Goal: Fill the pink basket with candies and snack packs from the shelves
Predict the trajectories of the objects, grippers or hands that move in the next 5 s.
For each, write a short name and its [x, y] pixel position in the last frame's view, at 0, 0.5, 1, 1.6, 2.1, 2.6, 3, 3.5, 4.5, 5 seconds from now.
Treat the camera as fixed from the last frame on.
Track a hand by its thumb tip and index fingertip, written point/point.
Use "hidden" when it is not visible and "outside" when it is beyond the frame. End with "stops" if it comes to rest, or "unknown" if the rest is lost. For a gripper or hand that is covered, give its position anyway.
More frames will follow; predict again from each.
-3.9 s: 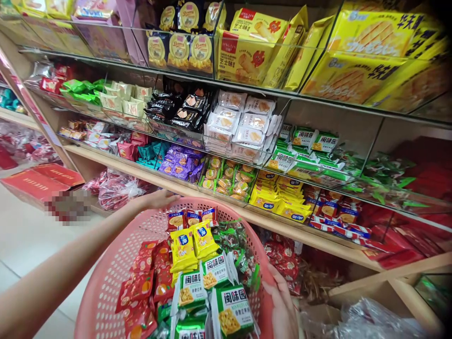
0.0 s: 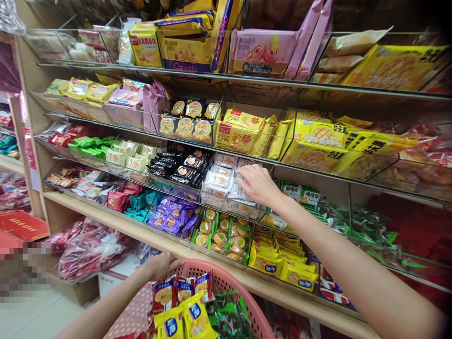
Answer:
pink plastic basket: [185, 321] [186, 320] [186, 320] [185, 320] [185, 319] [185, 321] [185, 329] outside hidden hidden
white cake snack packs: hidden hidden hidden hidden hidden hidden hidden [244, 185] [250, 184] [259, 177]
right hand: [236, 179]/[234, 175] [213, 182]/[216, 176] [217, 178]/[220, 177] [241, 181]/[246, 181] [241, 179]/[244, 179] [239, 193]/[241, 189] [238, 196]/[239, 189] [242, 199]/[239, 190] [249, 190]/[248, 173] [259, 179]/[259, 165]

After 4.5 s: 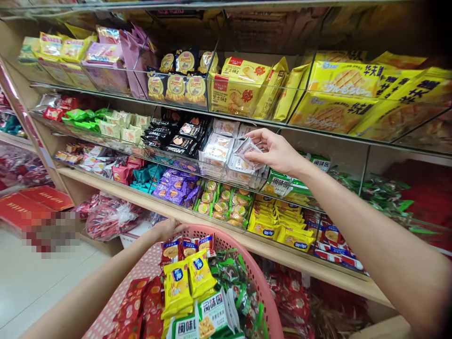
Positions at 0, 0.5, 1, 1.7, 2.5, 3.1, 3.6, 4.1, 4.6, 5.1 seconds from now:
pink plastic basket: hidden hidden [187, 306] [185, 307] [180, 309] [182, 301] [184, 288] stops
white cake snack packs: [249, 153] [260, 144] [231, 241] [225, 251] [215, 252] stops
right hand: [247, 157]/[246, 138] [257, 143]/[260, 128] [227, 233]/[228, 227] [223, 241]/[231, 232] [213, 252]/[220, 242] [216, 254]/[222, 245] [246, 156]/[244, 141] [246, 151]/[246, 135] [216, 150]/[216, 132] [212, 150]/[216, 145]

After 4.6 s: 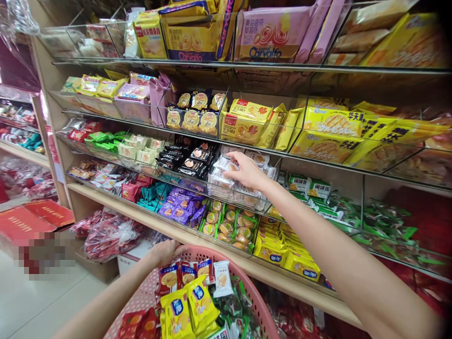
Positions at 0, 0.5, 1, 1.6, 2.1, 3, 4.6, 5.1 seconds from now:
pink plastic basket: [187, 315] [188, 317] [189, 317] [187, 328] [187, 331] [187, 337] [193, 307] [192, 305]
white cake snack packs: [225, 167] [222, 169] [222, 171] [230, 162] [249, 284] [243, 285] stops
right hand: [226, 173]/[226, 157] [222, 173]/[225, 169] [221, 176]/[224, 164] [229, 169]/[230, 156] [246, 279]/[245, 274] [243, 279]/[247, 264] [227, 167]/[227, 160] [225, 171]/[227, 162]

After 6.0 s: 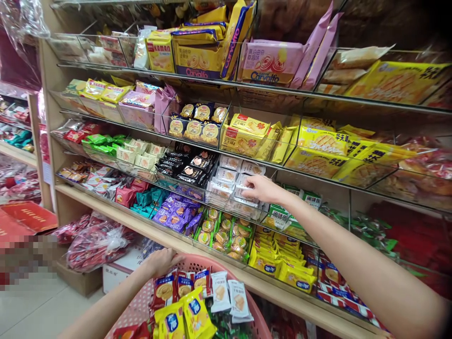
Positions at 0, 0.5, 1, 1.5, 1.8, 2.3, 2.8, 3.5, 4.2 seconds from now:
pink plastic basket: [184, 319] [185, 321] [184, 321] [184, 321] [185, 321] [184, 322] [185, 321] [183, 324] outside
white cake snack packs: [244, 184] [244, 184] [244, 184] [244, 184] [244, 184] [243, 185] [244, 185] [247, 177] [281, 325]
right hand: [243, 193]/[247, 192] [244, 196]/[246, 194] [243, 196]/[243, 188] [242, 197]/[242, 187] [241, 198]/[240, 188] [242, 199]/[243, 195] [242, 200]/[245, 194] [248, 182]/[248, 174] [290, 322]/[271, 305]

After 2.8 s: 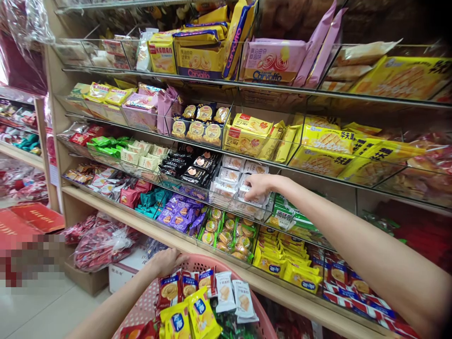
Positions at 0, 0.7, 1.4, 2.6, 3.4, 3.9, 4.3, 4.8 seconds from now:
pink plastic basket: [191, 320] [189, 323] outside outside outside outside [187, 337] [188, 328]
white cake snack packs: [248, 185] [252, 177] [288, 326] outside outside outside stops
right hand: [246, 200]/[249, 194] [251, 182]/[251, 174] [296, 323]/[277, 305] outside/[267, 331] outside/[254, 338] [257, 277]/[249, 261] [256, 188]/[251, 183] [249, 185]/[251, 176]

